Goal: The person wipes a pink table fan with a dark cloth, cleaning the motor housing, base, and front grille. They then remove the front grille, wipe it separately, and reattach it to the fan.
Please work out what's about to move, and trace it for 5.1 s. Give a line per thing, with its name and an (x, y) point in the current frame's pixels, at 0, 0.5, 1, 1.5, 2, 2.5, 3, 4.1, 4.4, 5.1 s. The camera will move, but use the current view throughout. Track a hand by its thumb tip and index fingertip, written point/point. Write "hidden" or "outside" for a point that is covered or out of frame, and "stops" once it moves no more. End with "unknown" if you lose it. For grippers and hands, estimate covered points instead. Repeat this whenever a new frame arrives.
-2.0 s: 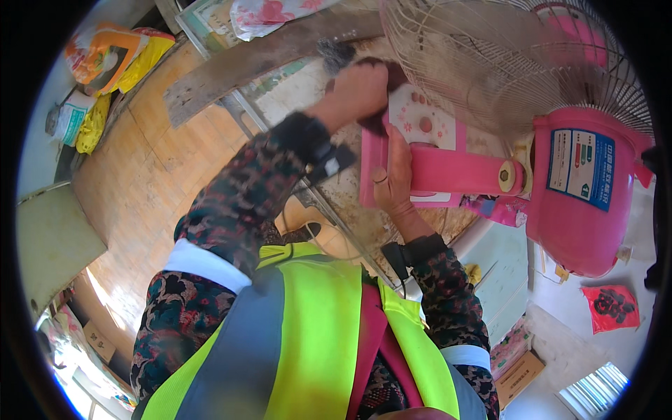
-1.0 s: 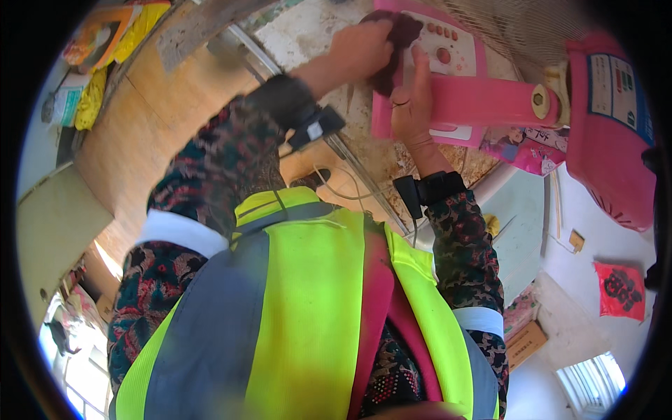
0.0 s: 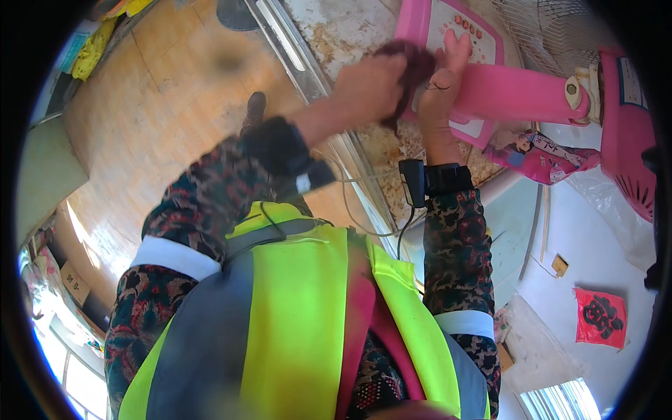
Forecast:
dark maroon cloth: (405, 73) (379, 88) (378, 120) (389, 92) (388, 77) (360, 133) (360, 113) (327, 122) (389, 99) (420, 16)
left hand: (396, 88)/(399, 64) (364, 115)/(374, 80) (362, 152)/(387, 128) (385, 110)/(378, 98) (382, 95)/(379, 80) (374, 126)/(360, 113) (385, 100)/(366, 91) (355, 108)/(333, 100) (399, 117)/(397, 101) (427, 19)/(423, 13)
right hand: (433, 67)/(464, 36) (437, 64)/(465, 37) (426, 58)/(456, 30) (444, 59)/(462, 33) (440, 91)/(445, 54) (505, 106)/(516, 103) (496, 97)/(497, 87) (485, 90)/(486, 80) (488, 95)/(482, 79) (500, 121)/(496, 104)

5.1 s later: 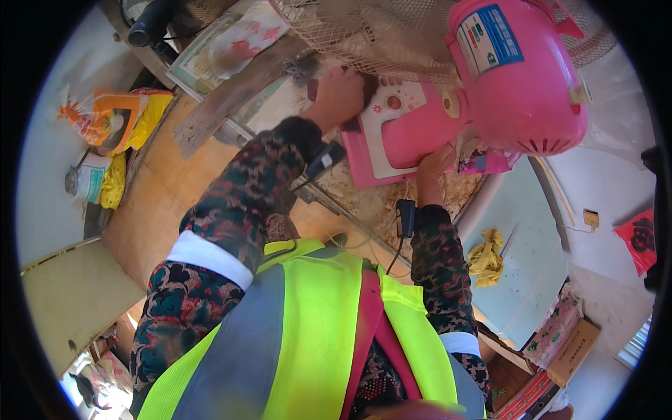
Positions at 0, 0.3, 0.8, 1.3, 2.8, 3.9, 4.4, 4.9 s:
dark maroon cloth: (352, 92) (345, 90) (375, 103) (362, 128) (377, 113) (360, 106) (354, 96) (357, 105)
left hand: (357, 93)/(353, 89) (361, 97)/(358, 93) (383, 115)/(393, 102) (358, 131)/(381, 123) (410, 115)/(420, 115) (365, 97)/(382, 85) (380, 110)/(400, 105) (373, 105)/(387, 103)
right hand: (452, 140)/(443, 126) (453, 143)/(443, 133) (453, 147)/(444, 134) (459, 146)/(450, 135) (453, 145)/(451, 136) (459, 150)/(451, 144) stops

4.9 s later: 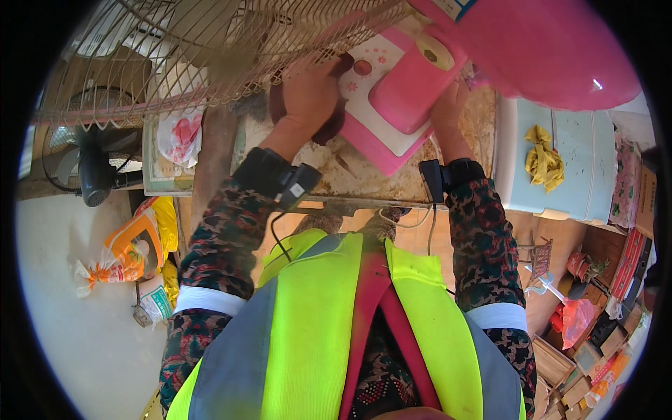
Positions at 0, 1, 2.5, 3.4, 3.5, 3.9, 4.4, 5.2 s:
dark maroon cloth: (317, 100) (337, 87) (300, 101) (298, 96) (299, 95) (300, 98) (315, 104) (301, 98)
left hand: (333, 88)/(344, 76) (346, 93)/(343, 78) (350, 66)/(344, 65) (354, 67)/(355, 64) (359, 70)/(361, 69) (348, 66)/(349, 65) (350, 68)/(348, 64) (356, 70)/(359, 67)

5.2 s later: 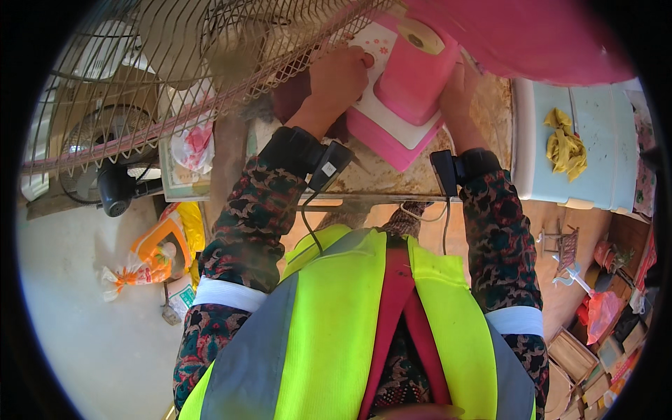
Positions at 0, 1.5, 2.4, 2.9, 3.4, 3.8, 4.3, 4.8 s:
dark maroon cloth: (307, 97) (308, 94) (307, 105) (335, 95) (350, 93) (362, 96) (369, 80) (335, 107)
left hand: (359, 62)/(362, 59) (367, 75)/(369, 69) (351, 95)/(359, 78) (358, 54)/(367, 49) (380, 58)/(391, 54) (392, 59)/(397, 51) (390, 52)/(398, 49) (362, 85)/(374, 76)
right hand: (456, 55)/(441, 55) (458, 55)/(443, 53) (458, 63)/(446, 57) (457, 62)/(444, 54) (456, 59)/(444, 50) (460, 58)/(446, 54) (457, 64)/(450, 49) (455, 59)/(452, 46)

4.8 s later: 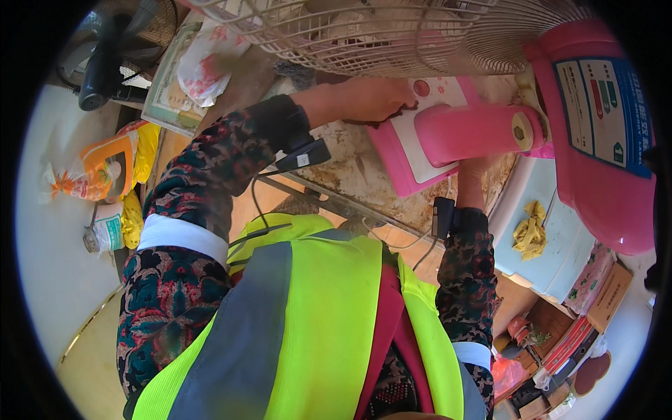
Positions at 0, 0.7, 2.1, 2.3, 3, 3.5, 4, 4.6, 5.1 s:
dark maroon cloth: (370, 110) (386, 118) (389, 116) (352, 94) (359, 99) (353, 103) (402, 108) (372, 115) (352, 101)
left hand: (406, 106)/(419, 105) (430, 107)/(448, 108) (435, 117)/(440, 110) (392, 122)/(408, 113) (412, 93)/(409, 92) (395, 118)/(401, 115) (424, 99)/(428, 95) (407, 81)/(413, 75) (358, 43)/(361, 37)

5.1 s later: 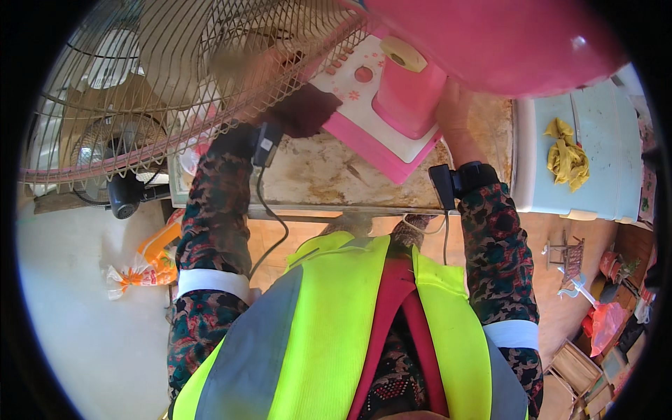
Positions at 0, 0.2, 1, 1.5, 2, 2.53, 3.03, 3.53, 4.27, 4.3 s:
pink table fan: (399, 52) (399, 51) (383, 34) (428, 68) (423, 97) stops
dark maroon cloth: (307, 110) (307, 110) (307, 110) (307, 110) (269, 165) (277, 166) (283, 142) (300, 131) (333, 118) (339, 119)
left hand: (299, 68)/(300, 61) (303, 68)/(303, 61) (316, 93)/(316, 91) (336, 148)/(337, 142) (238, 123)/(244, 116) (237, 111)/(244, 103) (265, 165)/(258, 140) (238, 165)/(234, 151) (228, 180)/(225, 170) (229, 181)/(225, 172)
right hand: (453, 70)/(438, 69) (451, 70)/(437, 68) (500, 57)/(464, 38) (533, 123)/(514, 113) (387, 167)/(386, 160) (343, 153)/(346, 144) (299, 140)/(331, 110) (318, 128)/(362, 112) (394, 66)/(403, 79) (400, 61)/(411, 74)

